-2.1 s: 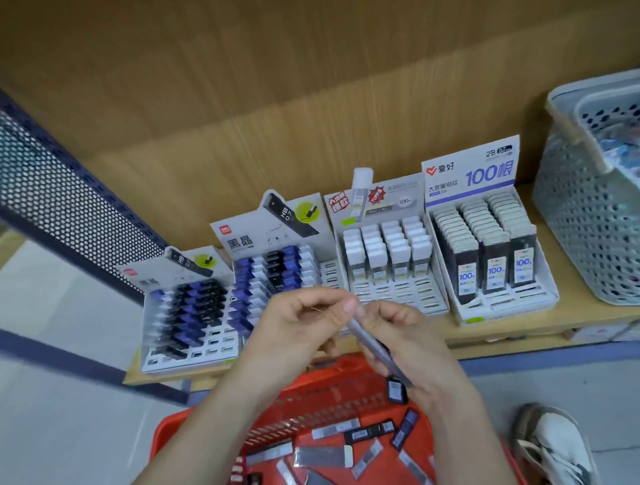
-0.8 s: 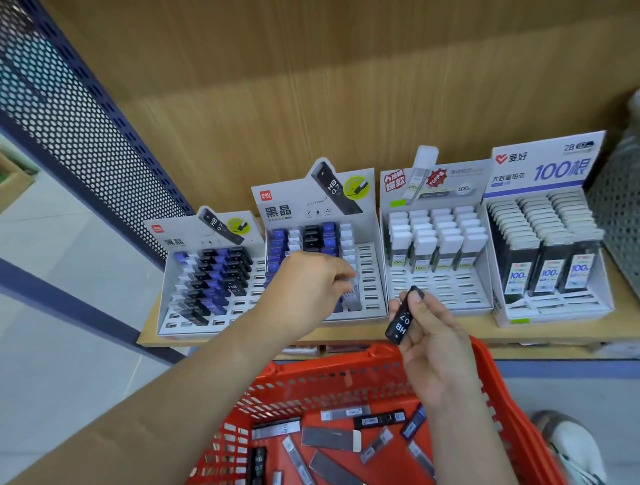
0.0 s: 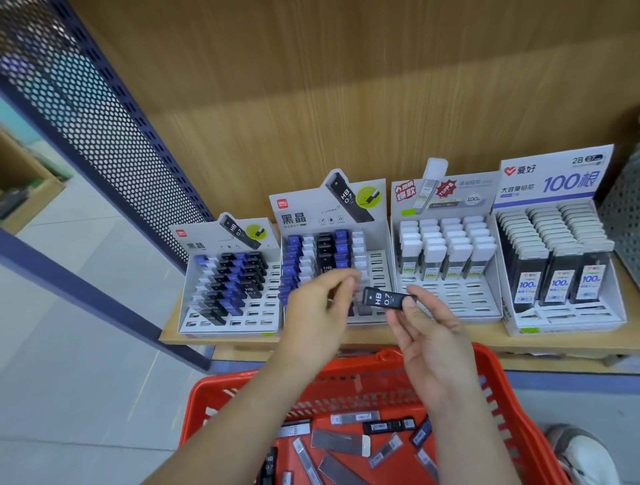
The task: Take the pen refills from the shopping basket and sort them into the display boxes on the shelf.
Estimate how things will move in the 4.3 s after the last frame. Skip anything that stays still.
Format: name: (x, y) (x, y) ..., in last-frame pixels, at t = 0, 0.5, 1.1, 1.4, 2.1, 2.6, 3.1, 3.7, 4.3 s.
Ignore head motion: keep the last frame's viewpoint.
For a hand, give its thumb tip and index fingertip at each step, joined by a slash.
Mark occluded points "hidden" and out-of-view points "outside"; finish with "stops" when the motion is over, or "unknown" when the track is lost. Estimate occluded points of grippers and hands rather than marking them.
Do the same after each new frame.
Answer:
short black HB 0.7 refill tube: (386, 299) (286, 317) (195, 258) (260, 249) (253, 293) stops
wide white-capped 100-lead case: (345, 474) (345, 474) (345, 474) (345, 474) (345, 474) (345, 474) (345, 474) (345, 474) (360, 481)
wide white-capped 100-lead case: hidden hidden hidden hidden hidden hidden outside outside (390, 481)
left hand: (348, 277)/(362, 276) (259, 315)/(259, 301) (166, 254)/(168, 244) (243, 243)/(248, 234) (240, 287)/(246, 282) (260, 304)/(272, 300) outside outside outside/(367, 465)
right hand: (400, 303)/(402, 288) (295, 325)/(298, 316) (259, 349)/(241, 315) (271, 351)/(246, 318) (281, 375)/(257, 345) (314, 364)/(303, 358) outside outside (383, 462)/(385, 466)

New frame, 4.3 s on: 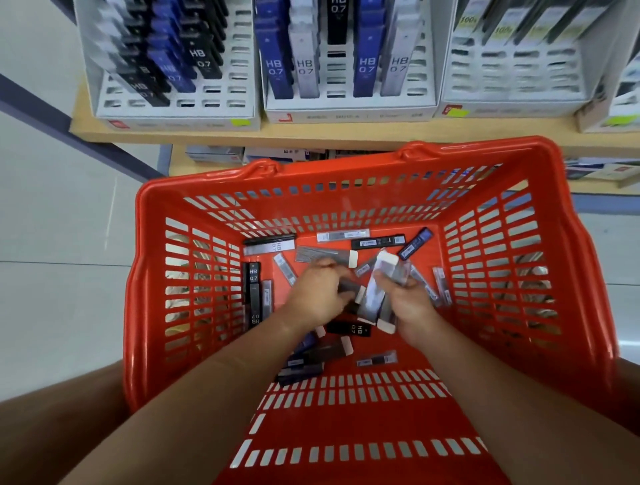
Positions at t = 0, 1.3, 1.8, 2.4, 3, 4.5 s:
black HB 0.7 refill tube: (355, 309) (340, 175) outside outside outside hidden
wide white-capped 100-lead case: (347, 288) (397, 261) (334, 106) (504, 83) (483, 67) outside
wide white-capped 100-lead case: (377, 287) (393, 269) (324, 108) (512, 79) (508, 75) (589, 79)
wide white-capped 100-lead case: (392, 298) (405, 269) (349, 115) (510, 88) (502, 99) (556, 113)
left hand: (355, 294)/(355, 275) (363, 204)/(366, 197) outside outside outside outside
right hand: (372, 272)/(373, 276) (342, 241)/(350, 227) (257, 111)/(265, 82) outside/(524, 12) (499, 24)/(451, 28) outside

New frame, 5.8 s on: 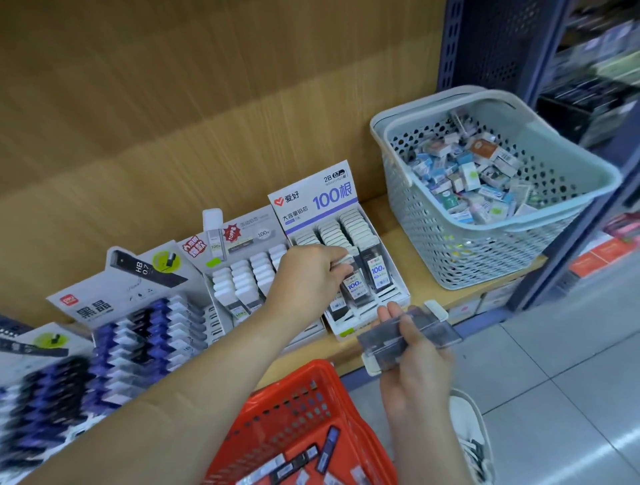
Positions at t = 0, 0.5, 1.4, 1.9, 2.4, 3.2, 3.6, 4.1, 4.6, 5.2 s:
wide white-capped 100-lead case: (405, 332) (399, 333) (363, 330) (370, 267) (381, 272) (385, 279) (384, 274) stops
wide white-capped 100-lead case: (410, 348) (409, 353) (364, 370) (406, 351) (402, 348) (403, 332) (395, 312) (363, 294) (375, 277) (386, 280)
left hand: (350, 260)/(348, 258) (359, 266)/(347, 270) (349, 299)/(357, 285) (369, 242)/(358, 253) (385, 247)/(364, 261) (393, 252)/(380, 256) (381, 244)/(377, 237) (332, 290)/(334, 271) (366, 257)/(369, 243) (390, 257)/(394, 239)
right hand: (396, 318)/(398, 304) (396, 311)/(394, 302) (357, 305)/(333, 315) (396, 336)/(400, 313) (395, 331)/(396, 313) (393, 316)/(391, 308) (389, 310)/(400, 310) (393, 296)/(379, 289) (375, 329)/(389, 307) (358, 334)/(381, 308)

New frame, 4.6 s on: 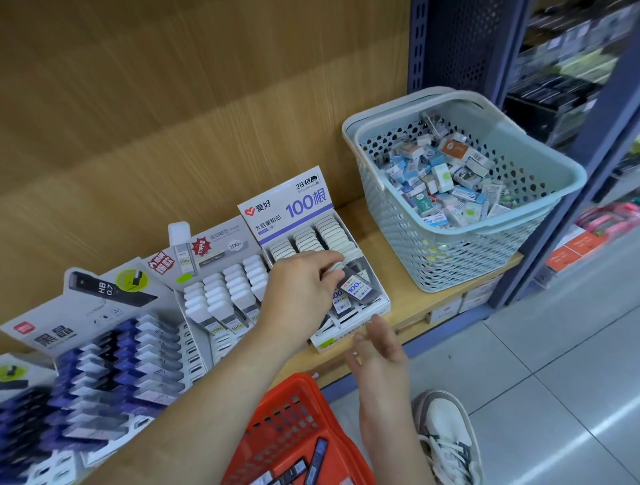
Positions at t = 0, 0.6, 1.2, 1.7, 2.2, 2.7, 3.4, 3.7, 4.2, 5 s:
black HB 0.7 refill tube: (288, 474) (288, 474) (288, 474) (288, 474) (288, 474) (299, 472) outside outside outside (56, 404)
short translucent lead refill tube: hidden hidden outside outside outside outside outside outside outside (149, 449)
slim translucent lead refill tube: hidden hidden outside outside outside outside outside outside outside (194, 474)
left hand: (341, 266)/(344, 251) (366, 264)/(369, 245) (269, 358)/(284, 350) outside outside/(266, 468) outside/(285, 483) outside outside outside (51, 390)/(50, 374)
right hand: (356, 338)/(369, 314) (337, 344)/(361, 316) (329, 347)/(324, 336) outside outside/(336, 475) outside outside outside outside outside/(146, 476)

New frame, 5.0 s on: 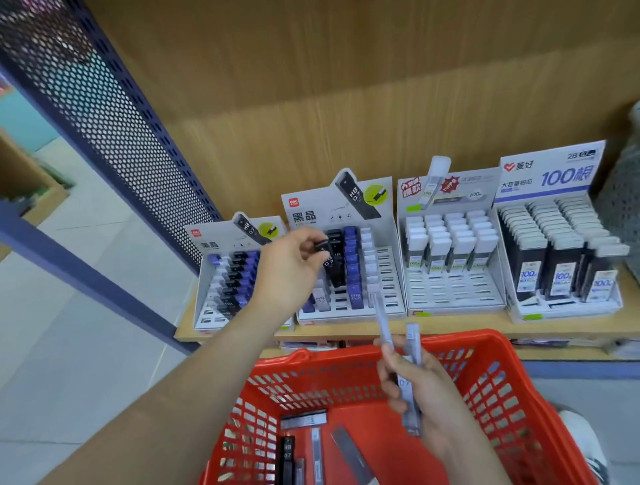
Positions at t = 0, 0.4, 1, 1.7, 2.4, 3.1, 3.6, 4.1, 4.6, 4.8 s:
black HB 0.7 refill tube: (328, 262) (337, 271) (337, 277) stops
slim translucent lead refill tube: hidden hidden (302, 241) (388, 318) (376, 227) (381, 235) stops
short translucent lead refill tube: (385, 325) (396, 317) (394, 318) (422, 354) (464, 300) (458, 288) (457, 286) (439, 302) (409, 296) (383, 301)
short translucent lead refill tube: (408, 400) (418, 391) (414, 387) (423, 377) (471, 305) (470, 321) (462, 320) (464, 339) (443, 341) (416, 343)
slim translucent lead refill tube: (414, 360) (427, 352) (423, 352) (437, 322) (491, 288) (487, 294) (477, 293) (449, 293) (440, 292) (418, 292)
left hand: (326, 251)/(328, 239) (334, 262)/(336, 252) (336, 259)/(339, 249) (388, 323)/(387, 310) (359, 212)/(365, 207) (380, 224)/(375, 226) (376, 219)/(381, 223) (428, 269)/(433, 284) (385, 277)/(390, 265) (361, 293)/(364, 286)
right hand: (377, 350)/(367, 344) (391, 344)/(380, 338) (389, 345)/(375, 339) (391, 314)/(402, 324) (452, 271)/(453, 257) (456, 278)/(446, 270) (450, 276)/(431, 270) (423, 281)/(405, 301) (403, 286)/(398, 299) (383, 283)/(380, 296)

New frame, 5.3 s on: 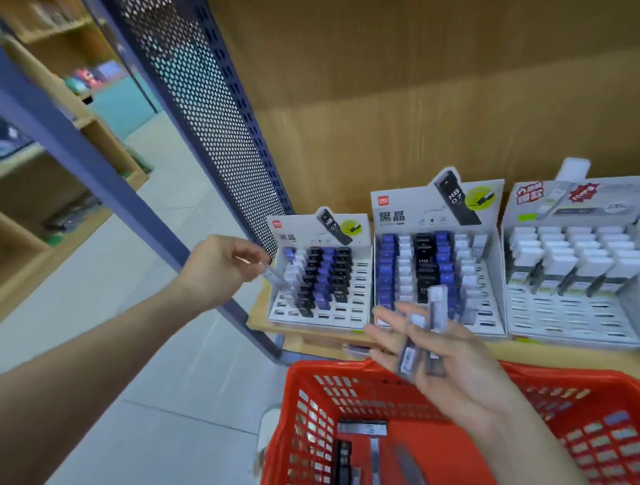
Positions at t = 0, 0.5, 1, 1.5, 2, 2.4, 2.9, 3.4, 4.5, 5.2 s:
short translucent lead refill tube: (275, 279) (278, 305) (282, 305) (282, 304) (282, 304) (282, 303) hidden hidden hidden hidden
short translucent lead refill tube: (411, 347) (372, 336) (357, 338) (348, 333) (320, 314) (334, 253) (356, 255) (361, 255) hidden hidden
slim translucent lead refill tube: (437, 325) (390, 327) (384, 334) (396, 328) (354, 340) (397, 324) (407, 327) (414, 324) (457, 319) (484, 249)
left hand: (262, 268)/(268, 264) (275, 298)/(282, 296) (282, 295)/(290, 294) (335, 335)/(350, 312) (309, 288)/(311, 287) (332, 245)/(330, 242) (359, 247)/(359, 243) (355, 245)/(362, 247) (435, 285)/(448, 280) (488, 238)/(485, 234)
right hand: (399, 328)/(386, 302) (363, 318)/(350, 321) (350, 337)/(348, 334) (357, 331)/(355, 333) (339, 306)/(326, 337) (391, 308)/(374, 316) (403, 313)/(382, 324) (408, 318)/(391, 315) (461, 311)/(440, 327) (508, 342)/(492, 316)

